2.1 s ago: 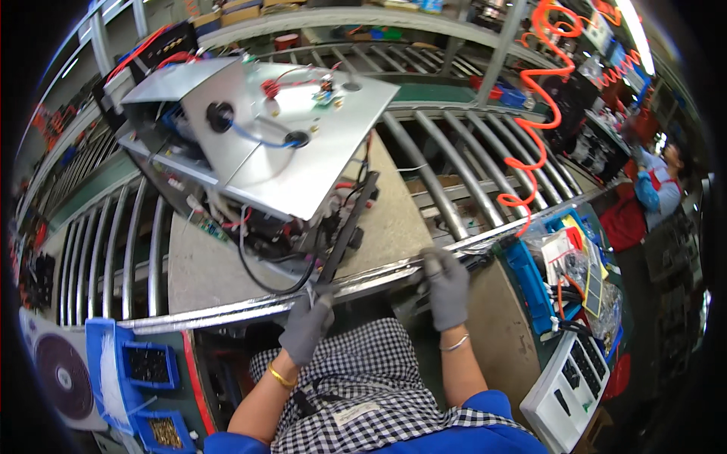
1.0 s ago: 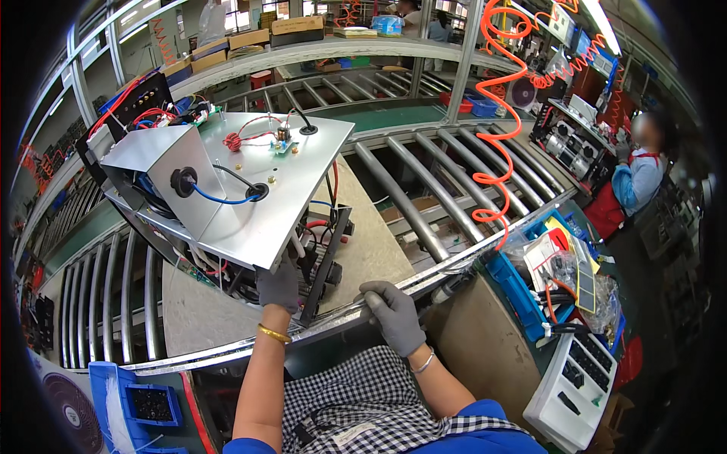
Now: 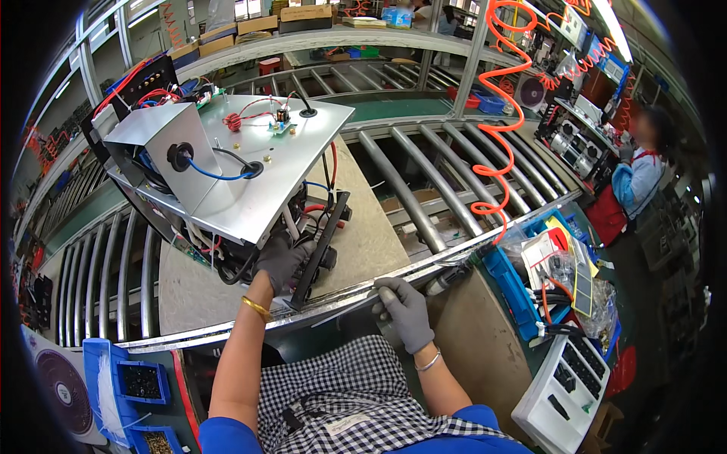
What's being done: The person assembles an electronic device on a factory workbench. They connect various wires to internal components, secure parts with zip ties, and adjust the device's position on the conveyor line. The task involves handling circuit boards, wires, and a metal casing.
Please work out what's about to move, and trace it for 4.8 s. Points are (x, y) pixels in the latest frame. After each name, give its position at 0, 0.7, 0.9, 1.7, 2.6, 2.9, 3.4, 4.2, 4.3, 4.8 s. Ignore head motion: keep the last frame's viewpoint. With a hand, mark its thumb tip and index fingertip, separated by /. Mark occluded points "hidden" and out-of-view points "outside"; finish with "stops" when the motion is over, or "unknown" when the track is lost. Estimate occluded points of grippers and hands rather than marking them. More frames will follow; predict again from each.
black front panel: (321, 249) (321, 248) (321, 248) (328, 229) (323, 245) (320, 247) stops
white zip tie: (343, 311) (359, 292) (352, 306) (318, 283) (362, 193) (327, 213) (313, 219) hidden hidden hidden
left hand: (313, 245)/(300, 246) (314, 238)/(312, 246) (313, 239)/(310, 241) (297, 239)/(297, 227) (308, 240)/(304, 244) (309, 239)/(304, 236) (307, 242)/(298, 245) (306, 239)/(292, 231) (307, 238)/(293, 232) (308, 242)/(303, 236)
right hand: (383, 291)/(376, 284) (388, 279)/(384, 268) (370, 262)/(363, 246) (290, 242)/(284, 219) (358, 209)/(355, 195) (340, 214)/(339, 200) (329, 215)/(329, 197) (305, 222)/(298, 211) (305, 221)/(298, 210) (317, 223)/(311, 209)

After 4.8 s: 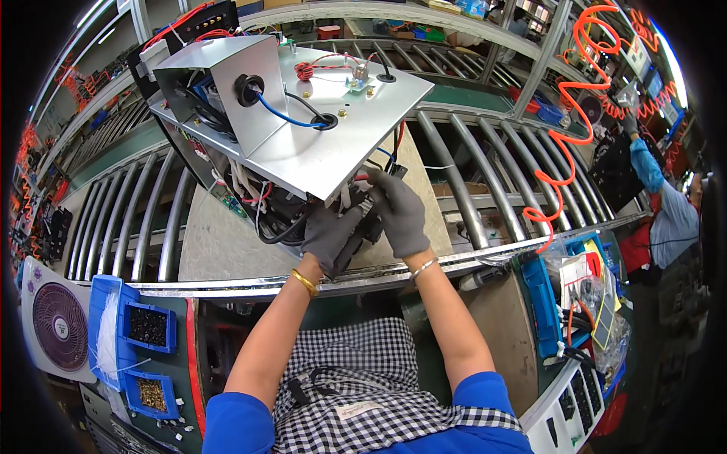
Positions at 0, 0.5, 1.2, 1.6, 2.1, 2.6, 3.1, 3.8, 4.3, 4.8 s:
white zip tie: hidden hidden hidden (356, 188) (353, 196) (340, 238) (364, 195) stops
white zip tie: hidden hidden hidden hidden hidden hidden (362, 256) (351, 276) (390, 275) (400, 265)
left hand: (356, 211)/(351, 204) (351, 209)/(354, 215) (354, 207)/(360, 200) (351, 208)/(355, 203) (353, 207)/(355, 197) (352, 195)/(362, 197) (346, 194)/(347, 197) (344, 217)/(344, 215) (296, 236)/(295, 220) (333, 224)/(322, 210)
right hand: (371, 193)/(368, 178) (366, 216)/(363, 204) (371, 211)/(369, 196) (362, 203)/(362, 183) (364, 198)/(362, 191) (372, 202)/(371, 198) (370, 200)/(367, 199) (362, 271)/(357, 270) (395, 280)/(383, 286) (408, 269)/(400, 268)

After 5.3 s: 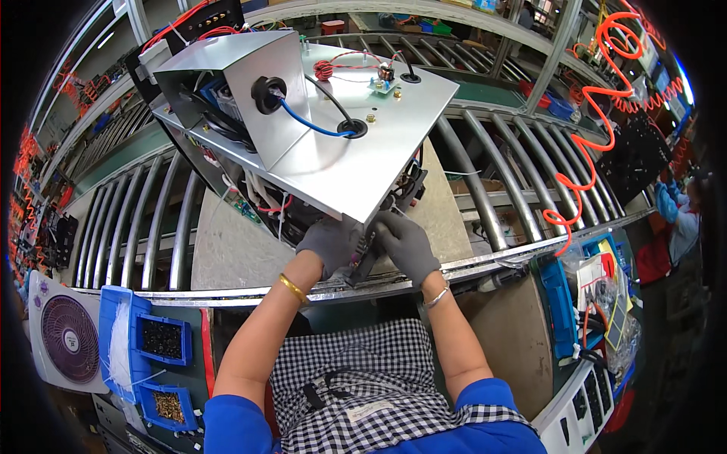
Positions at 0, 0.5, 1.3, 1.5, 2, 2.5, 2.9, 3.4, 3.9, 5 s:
white zip tie: (400, 247) (378, 226) (375, 232) (375, 232) (374, 221) (368, 225) (374, 228) (371, 216) (363, 240) (366, 237)
left hand: (357, 235)/(354, 216) (355, 233)/(345, 231) (358, 235)/(360, 237) (363, 229)/(358, 243) (361, 222)/(361, 244) (363, 224)/(362, 241) (376, 233)/(364, 241) (346, 248)/(342, 230) (354, 240)/(350, 228) (353, 245)/(350, 230)
right hand: (379, 224)/(376, 216) (383, 230)/(381, 223) (387, 248)/(386, 238) (383, 251)/(385, 242) (373, 240)/(381, 236) (375, 240)/(378, 233) (380, 245)/(380, 238) (401, 218)/(388, 213) (376, 237)/(370, 241) (397, 190)/(385, 204)

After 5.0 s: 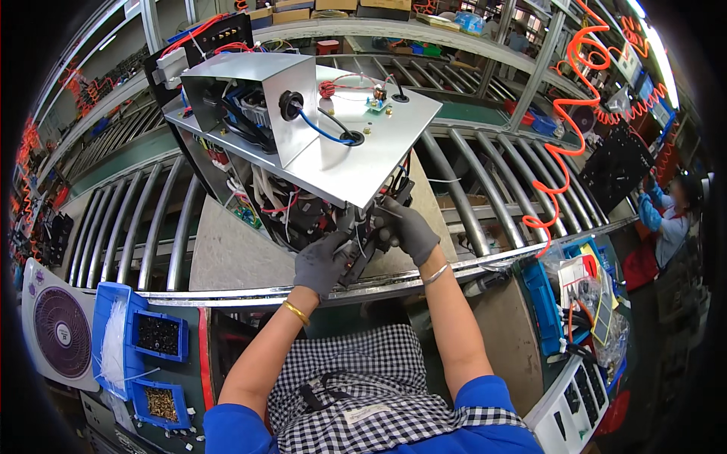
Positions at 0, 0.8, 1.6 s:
right hand: (388, 199)/(376, 213) (374, 214)/(372, 196) (376, 217)/(379, 200)

